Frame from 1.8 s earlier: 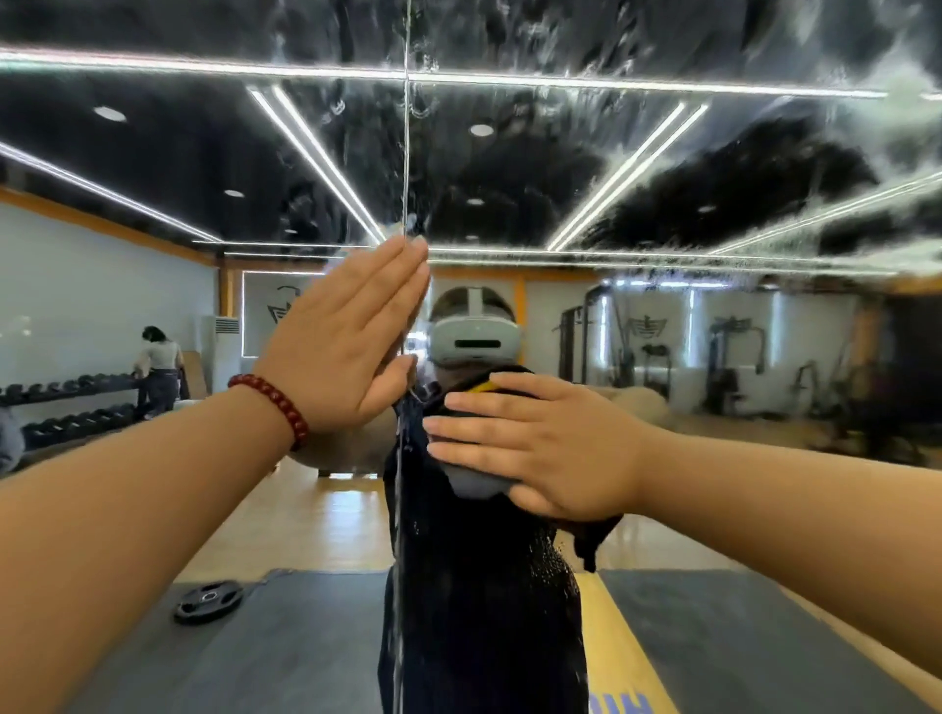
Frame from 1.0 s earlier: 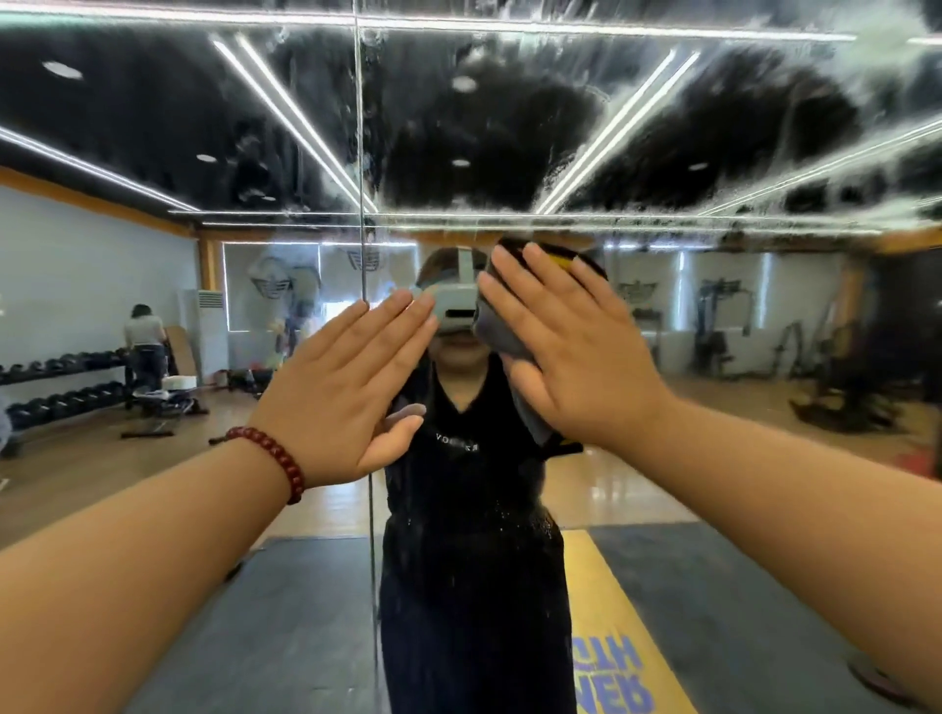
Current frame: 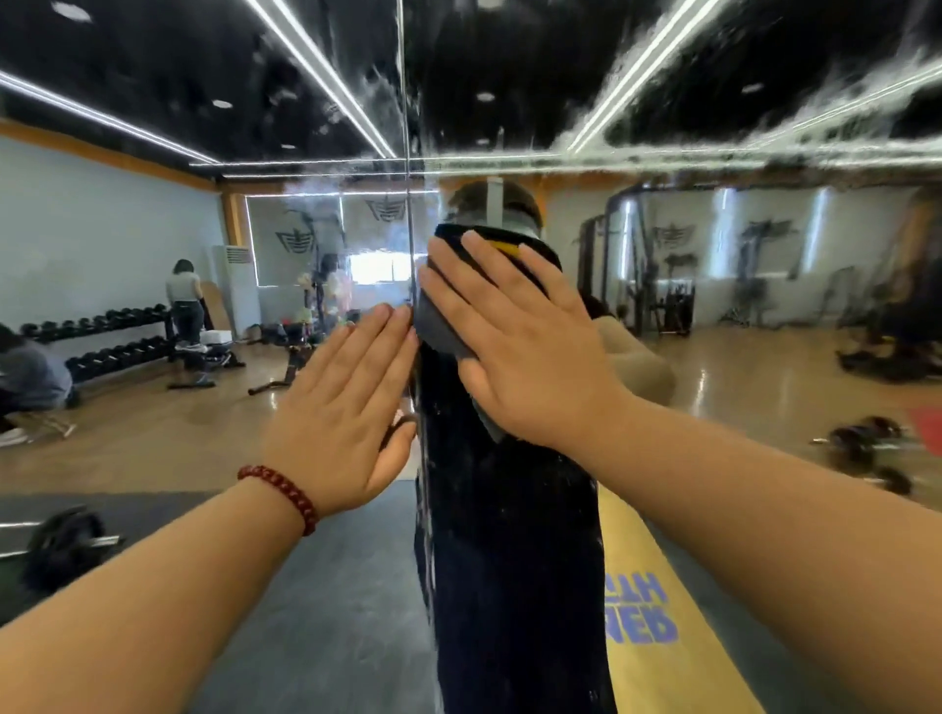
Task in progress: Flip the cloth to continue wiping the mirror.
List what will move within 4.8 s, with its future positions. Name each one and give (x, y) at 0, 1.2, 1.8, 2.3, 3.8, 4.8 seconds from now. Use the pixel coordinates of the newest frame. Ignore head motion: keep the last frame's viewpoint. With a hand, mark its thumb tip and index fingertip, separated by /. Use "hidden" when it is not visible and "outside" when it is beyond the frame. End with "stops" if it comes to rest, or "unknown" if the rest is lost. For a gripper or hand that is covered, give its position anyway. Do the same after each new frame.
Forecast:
gray and yellow cloth: (478, 302) (583, 378) (701, 467) (758, 425) (583, 458) (506, 571)
left hand: (415, 408)/(410, 319) (471, 430)/(424, 359) (590, 470)/(551, 396) (650, 458)/(621, 383) (474, 549)/(480, 478) (443, 615)/(439, 557)
right hand: (467, 340)/(433, 260) (563, 402)/(583, 326) (672, 493)/(698, 419) (724, 438)/(772, 365) (549, 489)/(554, 424) (484, 611)/(468, 559)

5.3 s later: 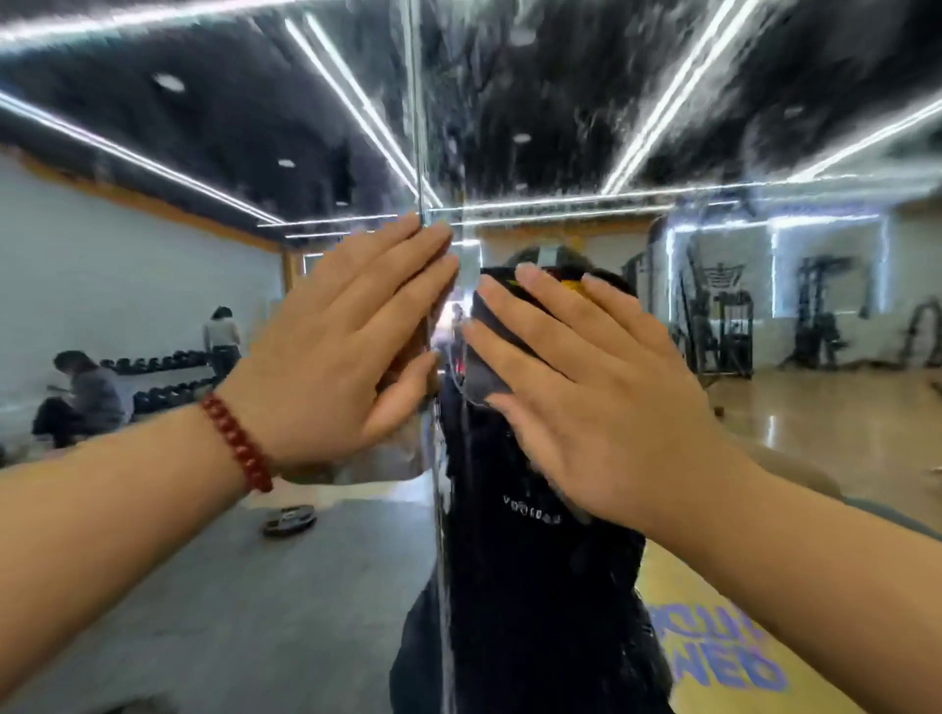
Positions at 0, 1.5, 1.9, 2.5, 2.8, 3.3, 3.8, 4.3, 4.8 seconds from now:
gray and yellow cloth: (533, 336) (599, 432) (687, 531) (776, 476) (819, 247) outside outside outside outside
left hand: (434, 334)/(441, 244) (442, 472)/(476, 379) (525, 429)/(559, 332) (618, 353)/(636, 240) (631, 355)/(641, 242) (748, 332)/(755, 203) (836, 344)/(861, 202) (829, 352)/(874, 230) (836, 361)/(876, 248)
right hand: (496, 381)/(479, 310) (566, 399)/(524, 364) (639, 498)/(591, 455) (731, 496)/(653, 460) (791, 194)/(748, 143) outside/(920, 81) outside/(877, 282) outside/(891, 394) outside/(916, 404)

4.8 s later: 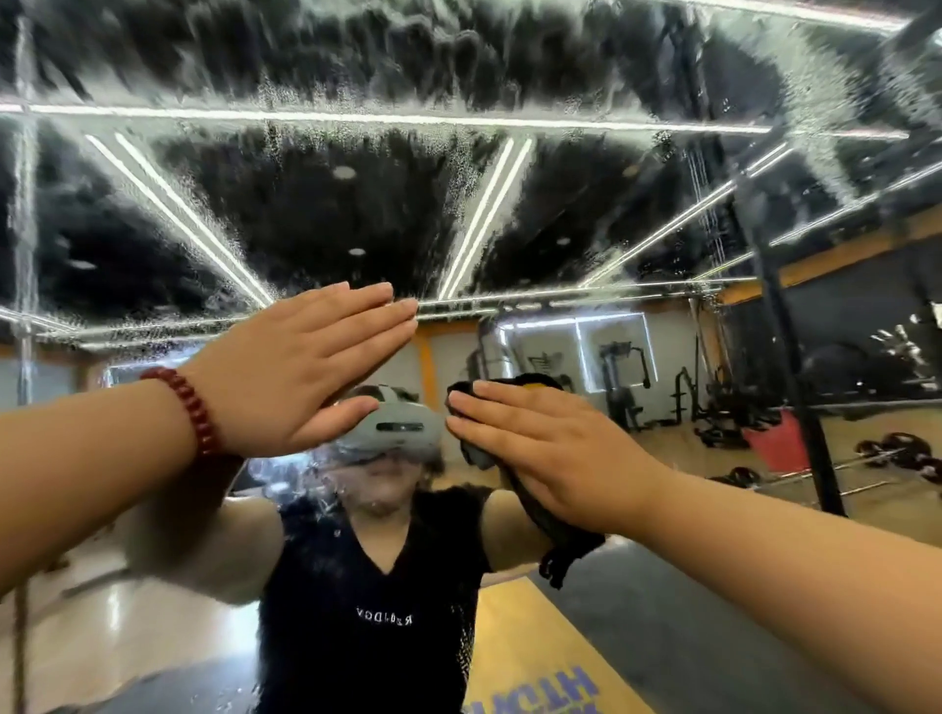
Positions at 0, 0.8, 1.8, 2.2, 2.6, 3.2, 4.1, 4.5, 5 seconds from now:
gray and yellow cloth: (523, 456) (506, 379) (320, 510) (228, 599) (181, 487) (140, 603) (240, 587) (216, 690) outside
left hand: (381, 392)/(405, 316) (329, 415)/(343, 329) (100, 526)/(145, 425) (91, 538)/(140, 437) (15, 562)/(59, 452) outside/(31, 497) (67, 709)/(97, 579) outside/(88, 598) outside/(24, 660)
right hand: (502, 450)/(455, 418) (483, 341)/(474, 274) (288, 492)/(250, 435) (212, 653)/(130, 630) (128, 536)/(94, 475) (115, 657)/(48, 613) (203, 593)/(157, 531) (167, 701)/(104, 661) outside

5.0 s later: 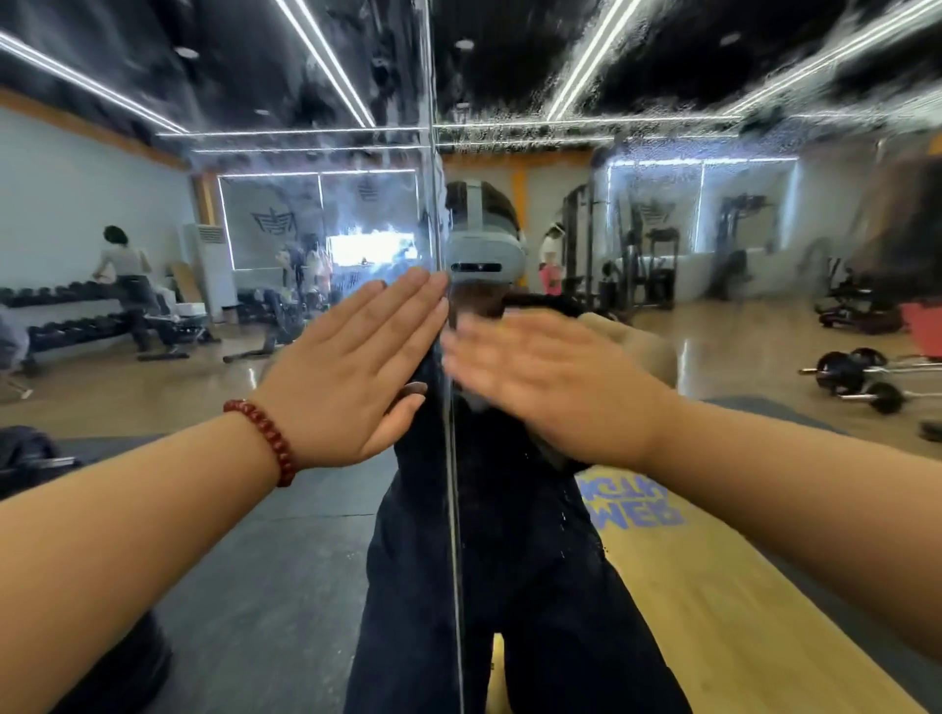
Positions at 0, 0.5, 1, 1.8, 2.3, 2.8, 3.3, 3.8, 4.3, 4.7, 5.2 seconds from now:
gray and yellow cloth: (523, 368) (581, 375) (655, 411) (746, 334) (764, 365) (758, 442) (738, 530) (649, 514) (594, 542) (536, 487) (559, 467)
left hand: (425, 374)/(437, 287) (477, 392)/(503, 310) (520, 401)/(515, 307) (632, 376)/(643, 289) (650, 411)/(658, 326) (633, 453)/(609, 368) (636, 539)/(592, 456) (570, 518)/(546, 447) (504, 538)/(462, 468) (508, 520)/(460, 459) (600, 468)/(553, 406)
right hand: (497, 370)/(449, 342) (565, 385)/(513, 361) (626, 410)/(577, 390) (694, 346)/(712, 264) (734, 365)/(738, 297) (718, 453)/(752, 386) (717, 529)/(769, 481) (606, 529)/(623, 471) (559, 562)/(555, 500) (564, 516)/(548, 439) (631, 481)/(621, 427)

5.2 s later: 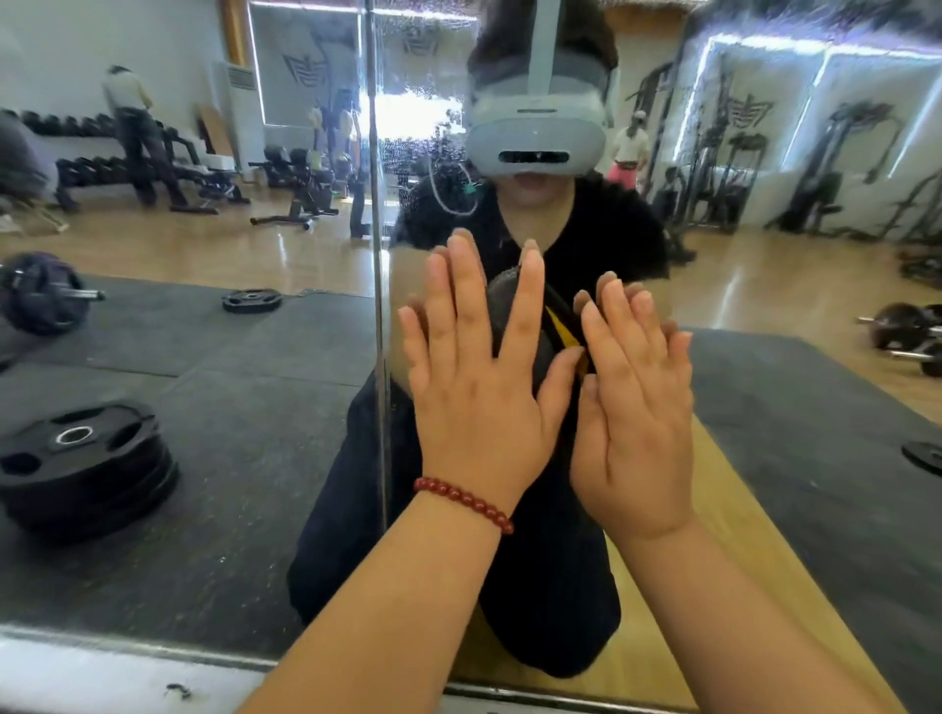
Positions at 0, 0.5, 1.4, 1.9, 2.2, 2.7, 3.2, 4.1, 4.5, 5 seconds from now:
gray and yellow cloth: (512, 331) (490, 318) (494, 397) (496, 476) (481, 532) (462, 591) (452, 599) (463, 648) (466, 665) (462, 664)
left hand: (565, 341)/(518, 252) (511, 313)/(490, 251) (527, 439)/(517, 353) (522, 508)/(507, 439) (513, 559)/(500, 505) (492, 613)/(480, 565) (488, 606)/(436, 568) (468, 624)/(406, 614) (437, 645)/(387, 653) (432, 653)/(388, 658)
right hand: (600, 364)/(604, 296) (594, 370)/(596, 302) (533, 498)/(593, 443) (530, 591)/(580, 526) (534, 594)/(586, 530) (527, 629)/(574, 560) (523, 634)/(568, 568) (538, 656)/(548, 609) (575, 671)/(572, 620) (583, 672)/(574, 623)

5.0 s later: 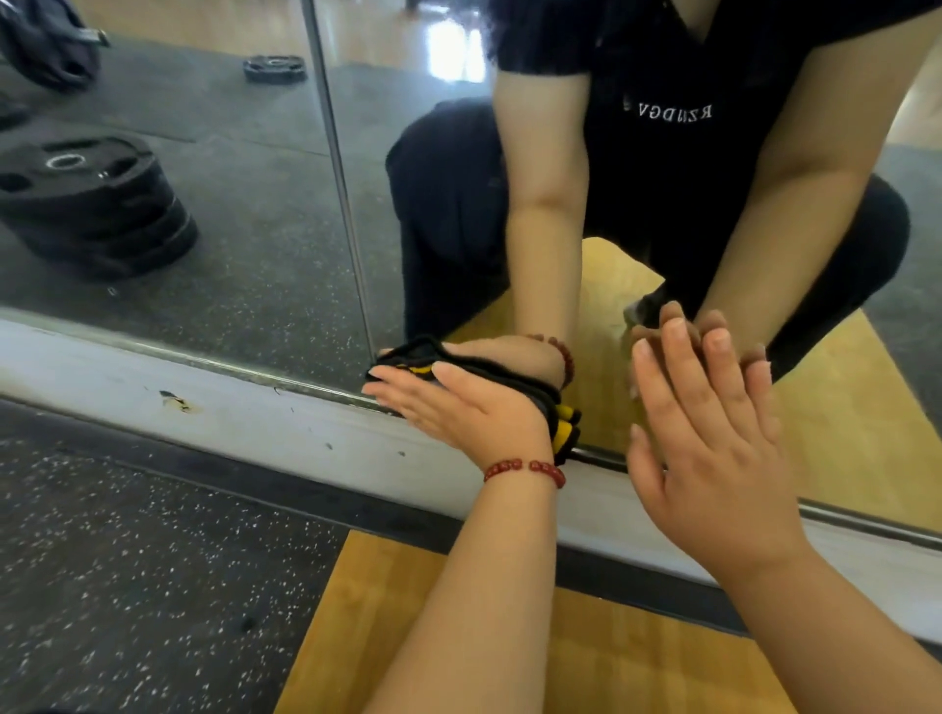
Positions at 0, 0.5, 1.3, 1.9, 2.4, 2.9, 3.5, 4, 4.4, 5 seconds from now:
gray and yellow cloth: (471, 390) (510, 349) hidden hidden hidden hidden hidden hidden hidden outside
left hand: (428, 366)/(373, 371) (515, 334)/(432, 309) unknown

